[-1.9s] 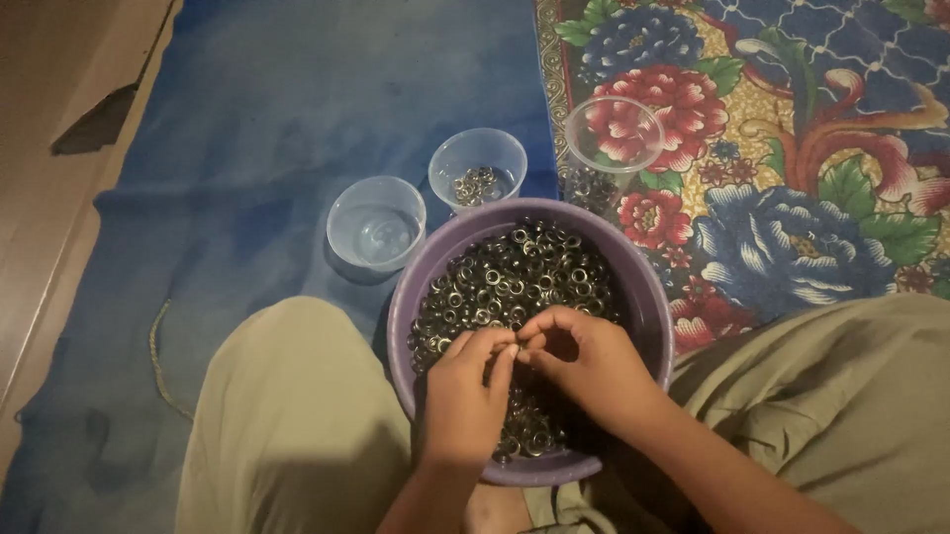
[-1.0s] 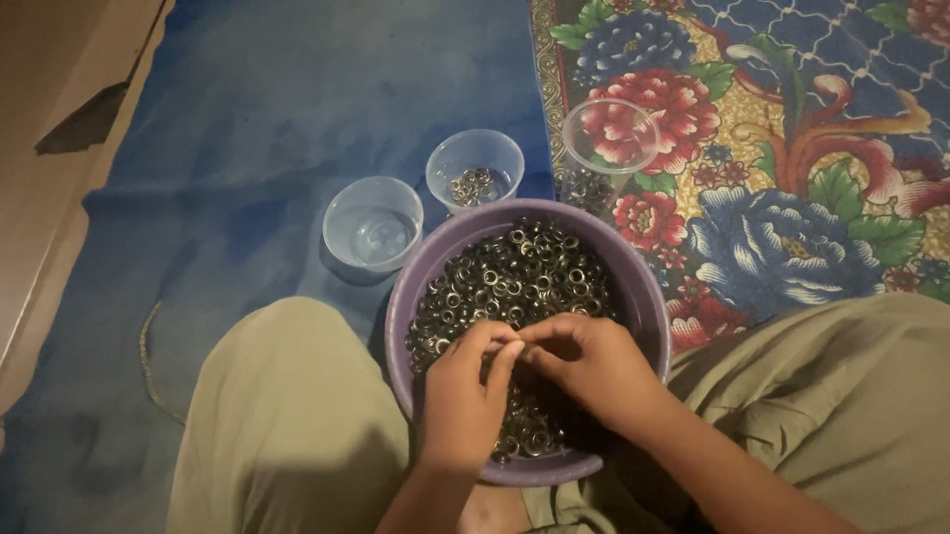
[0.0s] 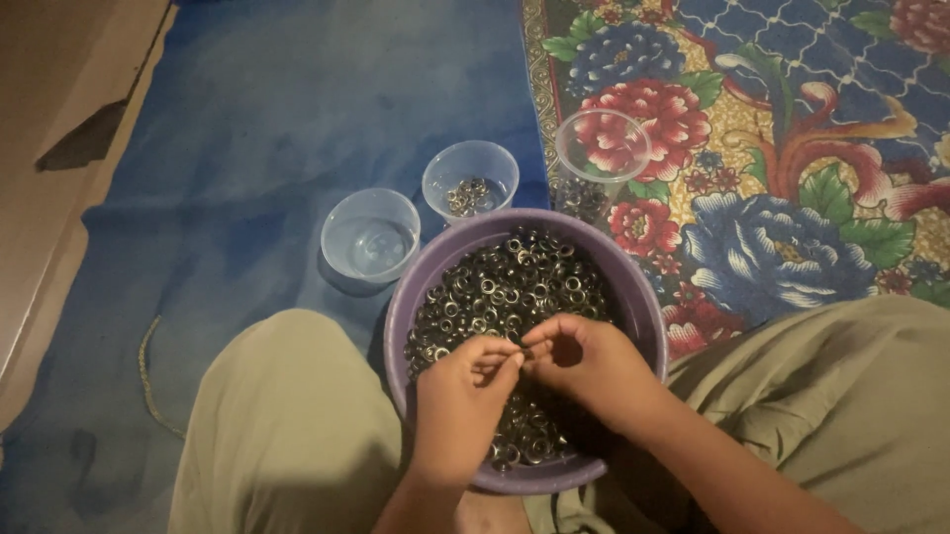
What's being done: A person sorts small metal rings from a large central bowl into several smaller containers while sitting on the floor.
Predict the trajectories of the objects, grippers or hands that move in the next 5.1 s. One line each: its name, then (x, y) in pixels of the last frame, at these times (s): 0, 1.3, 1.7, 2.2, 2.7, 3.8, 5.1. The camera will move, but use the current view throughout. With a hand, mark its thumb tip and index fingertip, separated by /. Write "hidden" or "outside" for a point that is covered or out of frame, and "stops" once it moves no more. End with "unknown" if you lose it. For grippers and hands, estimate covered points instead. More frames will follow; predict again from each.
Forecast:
small metal ring: (524, 349) (556, 319) hidden hidden hidden hidden hidden
small metal ring: hidden hidden hidden hidden (505, 327) (535, 342) hidden
left hand: (516, 367)/(518, 355) (517, 367)/(521, 358) (516, 370)/(516, 356) (513, 368)/(513, 356) (503, 334)/(500, 327) (529, 364)/(529, 350) (529, 366)/(531, 350)
right hand: (533, 376)/(527, 353) (568, 317)/(562, 321) (591, 188)/(592, 193) (539, 376)/(535, 356) (551, 359)/(539, 343) (554, 353)/(543, 341) (607, 216)/(602, 209)

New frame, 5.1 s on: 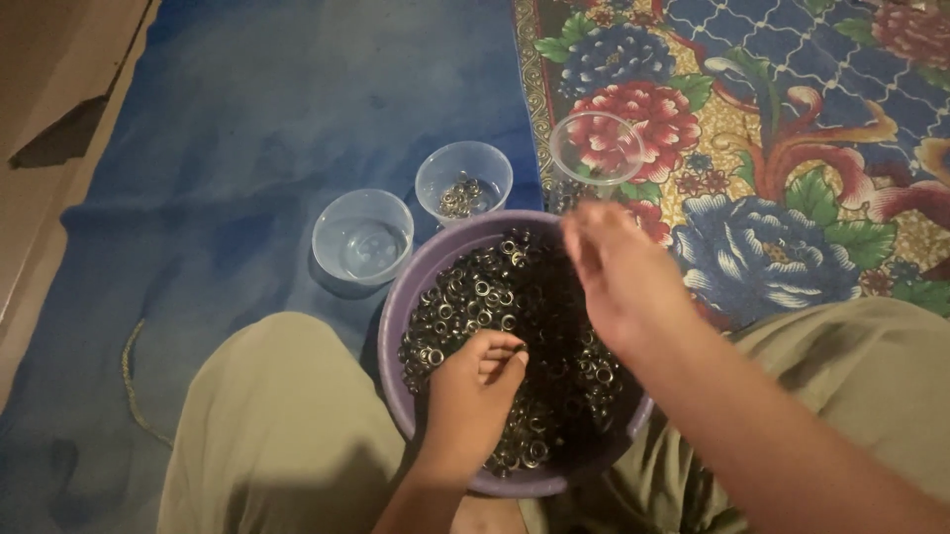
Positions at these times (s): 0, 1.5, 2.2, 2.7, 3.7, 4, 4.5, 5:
left hand: (520, 365)/(522, 349) (520, 358)/(526, 343) (521, 376)/(517, 354) (508, 370)/(502, 351) (495, 365)/(504, 347) (509, 372)/(509, 350) (504, 380)/(500, 362) (507, 376)/(503, 353)
right hand: (595, 216)/(590, 209) (545, 346)/(545, 337) (594, 192)/(575, 216) (535, 364)/(525, 348) (536, 356)/(528, 346) (534, 356)/(529, 339) (597, 159)/(602, 145) (530, 374)/(521, 353)

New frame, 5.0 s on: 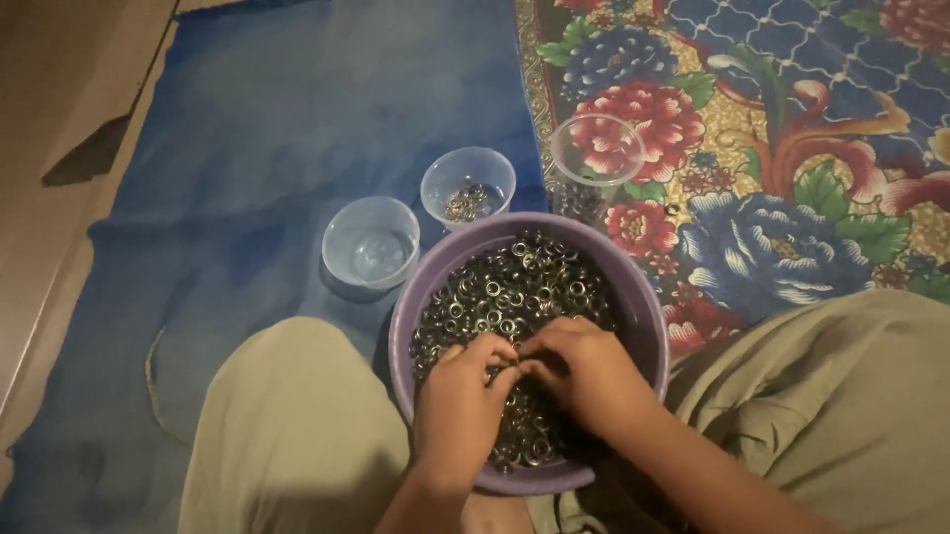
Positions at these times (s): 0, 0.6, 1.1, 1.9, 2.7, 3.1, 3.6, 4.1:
small metal ring: hidden hidden hidden hidden hidden hidden (527, 357) (546, 276)
right hand: (537, 377)/(527, 357) (540, 375)/(526, 347) (535, 368)/(526, 361) (539, 373)/(538, 363) (588, 208)/(582, 209) (545, 367)/(530, 336) (539, 371)/(541, 360) (555, 281)/(551, 289)

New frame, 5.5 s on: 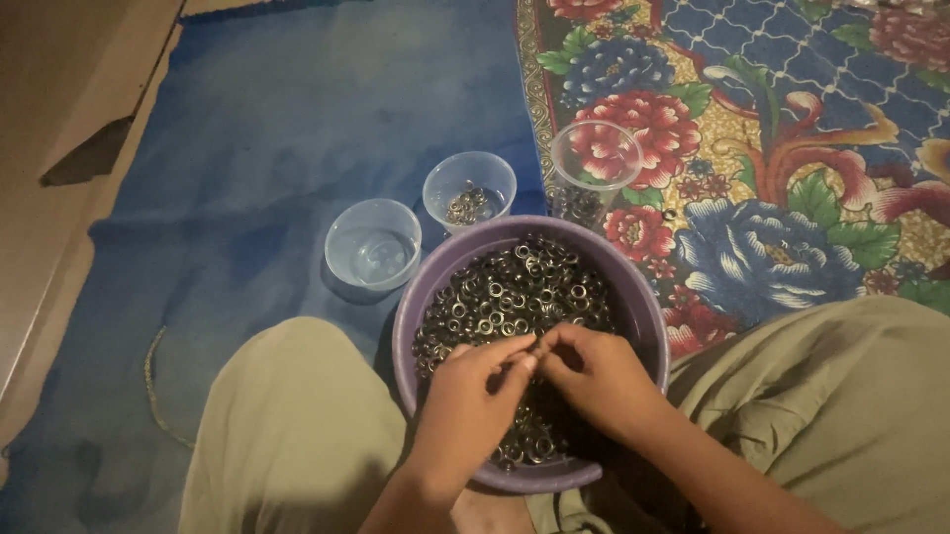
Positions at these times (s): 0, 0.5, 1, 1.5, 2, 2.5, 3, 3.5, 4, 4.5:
small metal ring: (537, 352) (553, 339) (562, 334) (551, 344) hidden hidden hidden hidden hidden hidden
left hand: (527, 370)/(526, 339) (551, 451)/(533, 368) (517, 355)/(522, 333) (517, 401)/(515, 359) (517, 386)/(515, 362) (514, 383)/(516, 362) (505, 369)/(509, 356) (512, 434)/(520, 408) (514, 400)/(522, 398) (499, 363)/(506, 355)
right hand: (548, 364)/(543, 365) (560, 353)/(555, 348) (568, 344)/(565, 344) (559, 354)/(557, 344) (607, 211)/(591, 227) (540, 388)/(535, 373) (545, 399)/(538, 391) (556, 379)/(551, 369) (556, 376)/(553, 368) (551, 380)/(541, 367)

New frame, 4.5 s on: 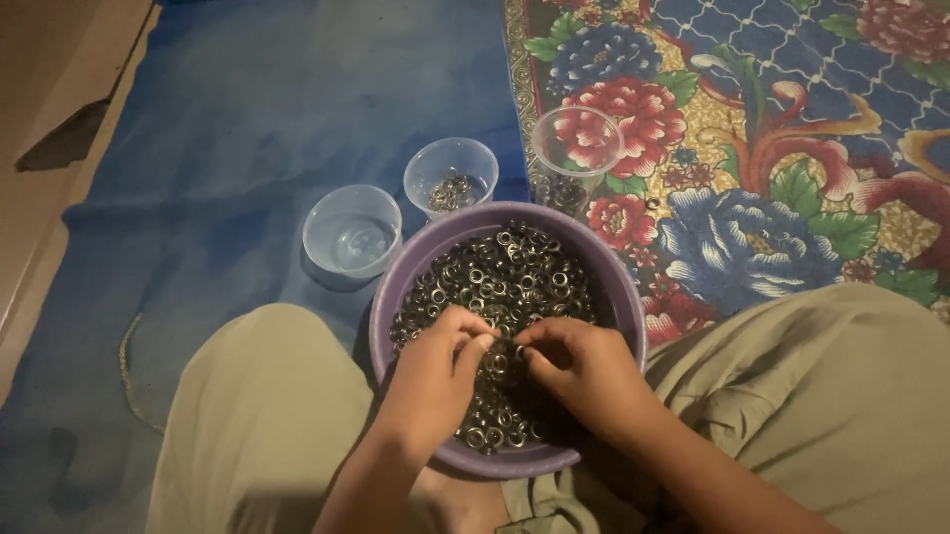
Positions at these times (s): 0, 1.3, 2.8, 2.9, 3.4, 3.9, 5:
small metal ring: (494, 334) (507, 349) (546, 299) (559, 288) hidden hidden hidden
small metal ring: hidden hidden hidden hidden hidden (511, 331) (554, 294)
left hand: (481, 344)/(488, 337) (493, 366)/(502, 348) (504, 352)/(508, 334) (506, 351)/(508, 333) (503, 342)/(505, 324) (509, 354)/(505, 334) (544, 387)/(530, 351)
right hand: (532, 362)/(524, 349) (527, 361)/(520, 355) (559, 301)/(555, 300) (568, 287)/(558, 289) (583, 215)/(574, 212) (522, 343)/(513, 328) (559, 297)/(550, 292)

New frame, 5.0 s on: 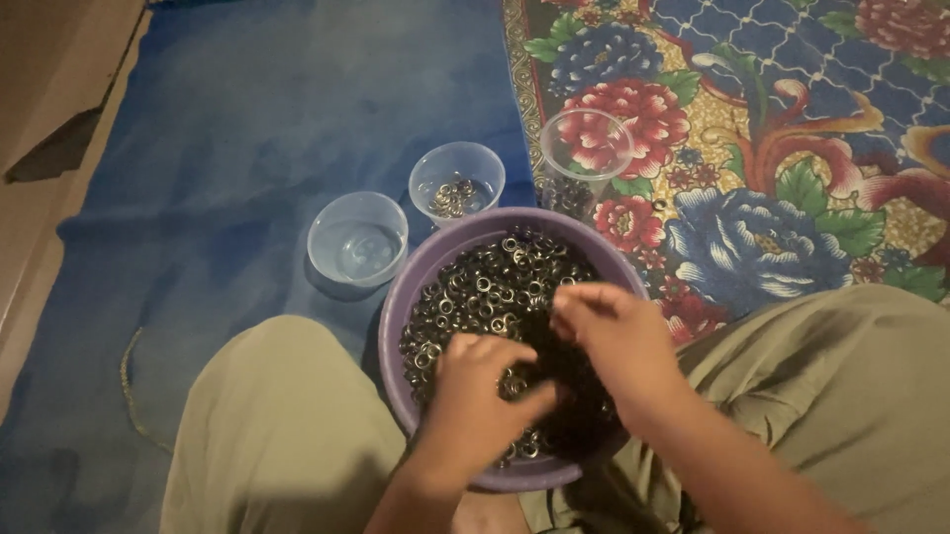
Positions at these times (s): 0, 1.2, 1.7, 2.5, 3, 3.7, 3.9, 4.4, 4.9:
small metal ring: hidden hidden hidden hidden (498, 372) (511, 375) (518, 372) (520, 370) (521, 363)
left hand: (550, 396)/(535, 360) (501, 385)/(503, 373) (496, 386)/(501, 372) (493, 412)/(496, 408) (486, 379)/(491, 376) (496, 383)/(507, 381) (509, 399)/(515, 389) (503, 434)/(509, 392) (511, 400)/(515, 382)
right hand: (564, 306)/(554, 300) (547, 391)/(532, 382) (553, 381)/(538, 370) (548, 381)/(536, 369) (545, 389)/(536, 374) (526, 388)/(518, 378) (531, 380)/(519, 371) stops

